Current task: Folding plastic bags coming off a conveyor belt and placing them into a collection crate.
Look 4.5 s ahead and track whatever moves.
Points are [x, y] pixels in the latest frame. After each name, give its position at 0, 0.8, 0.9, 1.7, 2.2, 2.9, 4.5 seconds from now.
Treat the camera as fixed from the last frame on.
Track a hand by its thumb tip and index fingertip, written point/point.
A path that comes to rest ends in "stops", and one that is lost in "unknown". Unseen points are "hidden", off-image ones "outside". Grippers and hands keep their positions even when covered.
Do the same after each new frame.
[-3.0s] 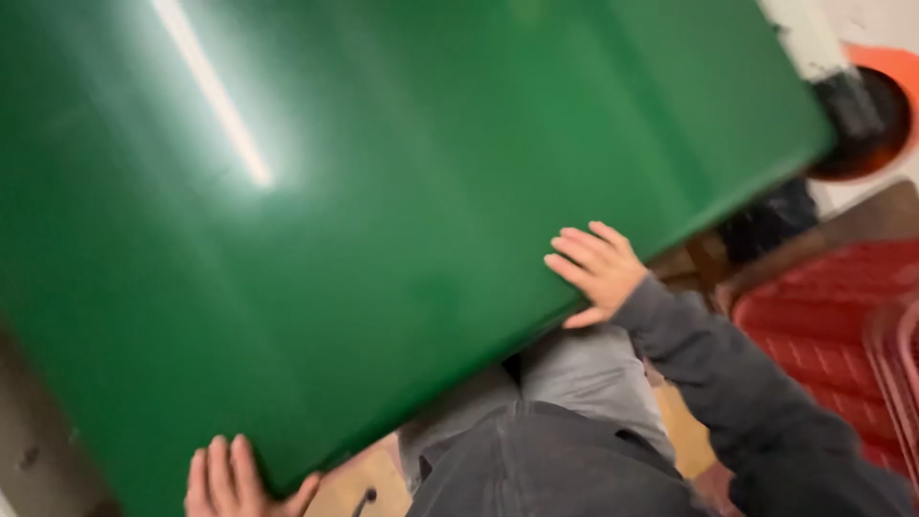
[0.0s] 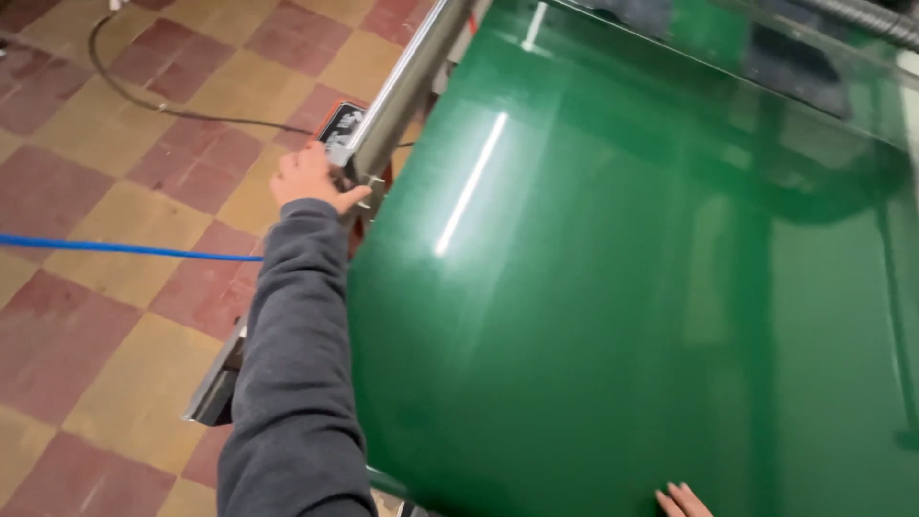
left hand: [369, 194]/[326, 151] [467, 460]/[448, 417] [477, 472]/[462, 426] [474, 442]/[472, 407] [467, 453]/[462, 431] [479, 473]/[475, 435] [487, 489]/[484, 452]
right hand: [665, 503]/[659, 487] outside/[594, 504] outside/[605, 512] [575, 498]/[578, 487] [581, 506]/[585, 491] outside/[602, 490] outside

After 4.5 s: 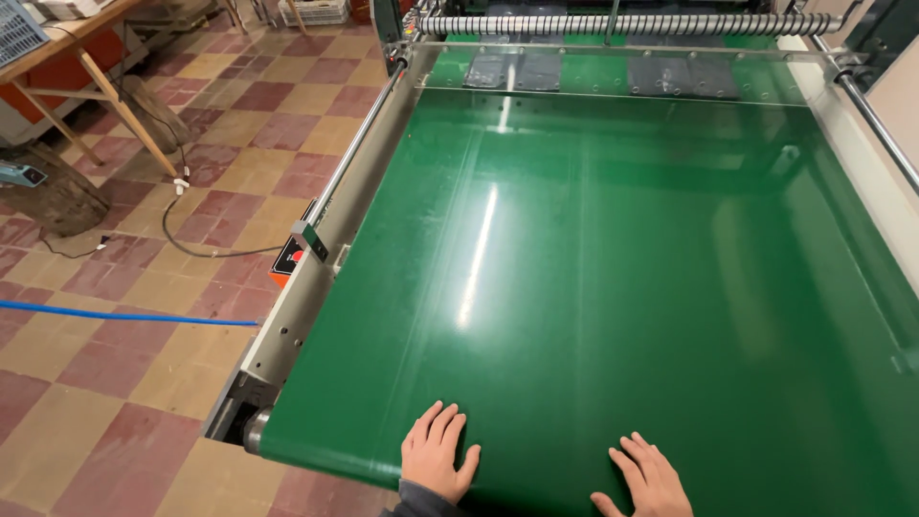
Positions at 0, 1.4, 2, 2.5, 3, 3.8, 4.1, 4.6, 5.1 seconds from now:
dark gray plastic bag: [682, 72] [682, 72] [682, 72] [682, 72] [682, 72] [682, 72] [682, 72] [682, 72] [760, 363]
right hand: [595, 494]/[616, 451] outside outside outside [654, 487]/[673, 456] [715, 514]/[738, 489] outside/[796, 503] [828, 484]/[895, 493] [855, 492]/[889, 496]

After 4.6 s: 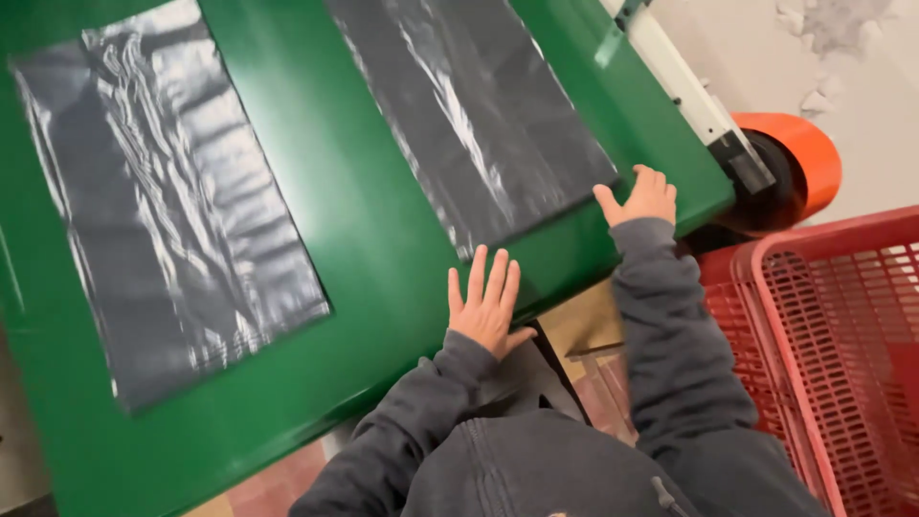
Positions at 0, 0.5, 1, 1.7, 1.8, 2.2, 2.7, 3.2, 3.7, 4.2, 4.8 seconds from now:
dark gray plastic bag: [467, 108] [491, 127] [470, 172] [466, 133] [464, 128] [457, 145] [472, 175] [488, 172] [475, 160] [499, 189] [464, 206]
left hand: [531, 334]/[512, 262] [543, 301]/[511, 257] [420, 325]/[423, 308] [385, 123]/[371, 127] [384, 120]/[368, 121] [384, 117]/[420, 127] [364, 179]/[385, 177] [476, 195]/[448, 152] [438, 248]/[435, 243] [464, 183]/[457, 196] [370, 296]/[318, 268]
right hand: [598, 192]/[638, 168] [619, 184]/[640, 171] [637, 270]/[616, 259] [515, 50]/[529, 41] [504, 58]/[518, 29] [496, 80]/[499, 64] [560, 183]/[548, 174] [460, 175]/[463, 135] [455, 261]/[444, 207] [533, 197]/[521, 191] [417, 262]/[408, 216]

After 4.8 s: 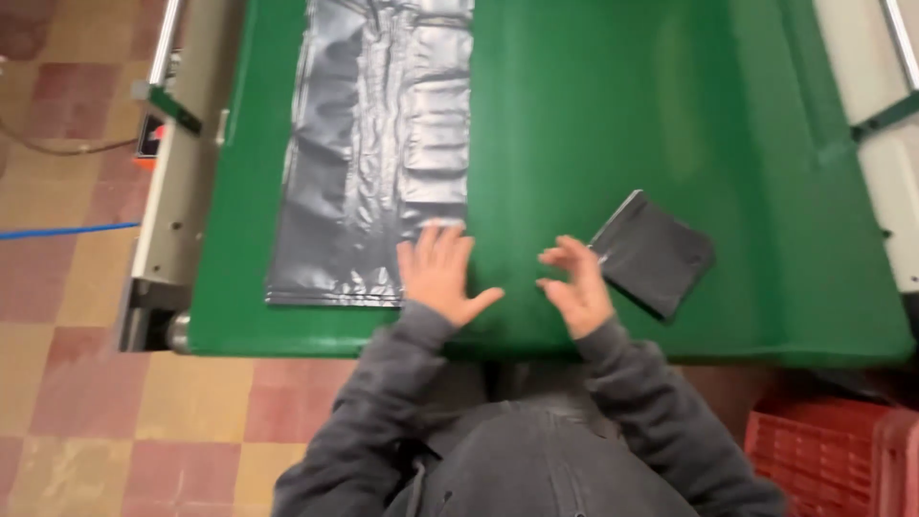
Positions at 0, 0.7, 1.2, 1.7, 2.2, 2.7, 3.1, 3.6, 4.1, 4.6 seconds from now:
dark gray plastic bag: [650, 254] [650, 254] [650, 254] [650, 254] [650, 254] [650, 254] [650, 254] [650, 254] [681, 267] [731, 317]
dark gray plastic bag: [379, 144] [401, 209] [480, 209] [486, 217] [461, 232] [459, 239] [474, 265] [491, 250] [658, 266] [671, 302]
left hand: [500, 294]/[470, 247] [383, 365]/[379, 336] [385, 160]/[374, 154] [403, 143]/[380, 133] [334, 181]/[395, 188] [390, 291]/[392, 268] [434, 240]/[446, 270] [465, 242]/[449, 234] [637, 238]/[615, 230] [693, 296]/[701, 279]
right hand: [556, 286]/[569, 242] [476, 329]/[467, 317] [540, 158]/[543, 133] [510, 145]/[521, 116] [523, 231]/[513, 219] [491, 286]/[472, 261] [478, 322]/[471, 311] [514, 275]/[512, 265] [701, 265]/[753, 247] [722, 299]/[741, 260]

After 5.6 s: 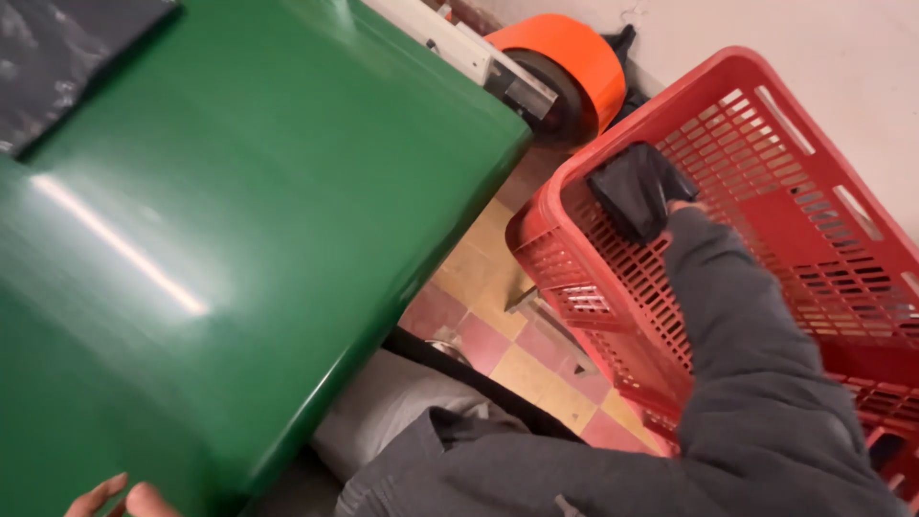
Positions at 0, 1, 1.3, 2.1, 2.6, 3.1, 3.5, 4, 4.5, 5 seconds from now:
dark gray plastic bag: [65, 57] [197, 179] [187, 196] [239, 232] [198, 262] [221, 292] [144, 323] [244, 265] [201, 284] [201, 284]
left hand: [167, 479]/[141, 474] [343, 355]/[271, 321] [277, 368]/[258, 360] [139, 263]/[128, 268] [108, 274]/[158, 254] [142, 337]/[182, 308] [211, 394]/[146, 375] [216, 266]/[253, 288] [210, 302]/[179, 309] [130, 497]/[50, 504]
right hand: [698, 167]/[738, 157] [387, 179]/[410, 142] [363, 161]/[355, 133] [236, 133]/[249, 112] [197, 161]/[189, 150] [314, 235]/[296, 237] [311, 263]/[276, 252] [342, 282]/[337, 279] [352, 228]/[352, 213] [57, 444]/[40, 429]

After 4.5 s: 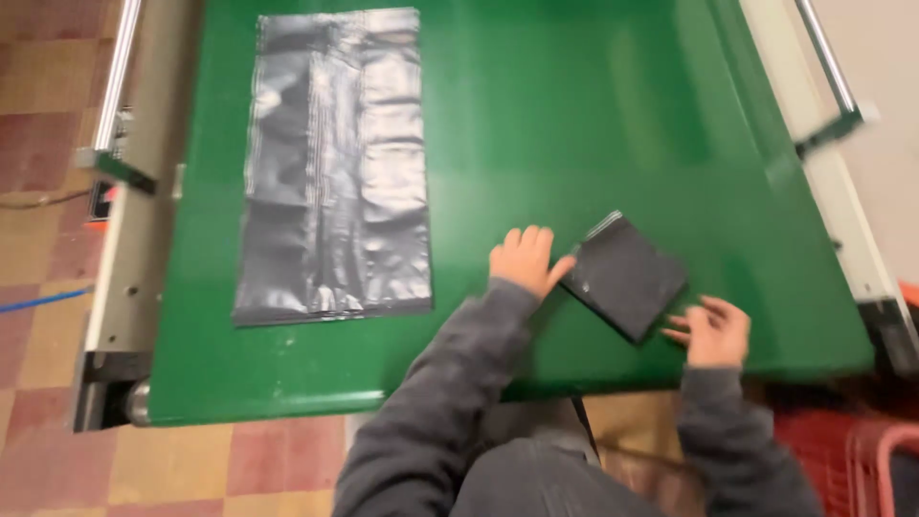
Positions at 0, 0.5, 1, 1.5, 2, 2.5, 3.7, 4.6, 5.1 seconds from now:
dark gray plastic bag: [336, 165] [319, 157] [375, 245] [424, 214] [428, 215] [419, 245] [446, 276] [623, 264] [600, 273]
left hand: [569, 265]/[542, 247] [389, 317]/[357, 273] [336, 418]/[336, 392] [314, 184]/[318, 186] [331, 187]/[301, 173] [282, 218]/[349, 207] [389, 253]/[415, 282] [594, 241]/[577, 227] [603, 246]/[576, 222]
right hand: [682, 311]/[685, 298] [424, 257]/[408, 231] [492, 366]/[477, 356] [482, 144]/[488, 131] [444, 134]/[451, 108] [471, 223]/[460, 215] [461, 323]/[451, 310] [643, 269]/[689, 241] [639, 274]/[683, 234]

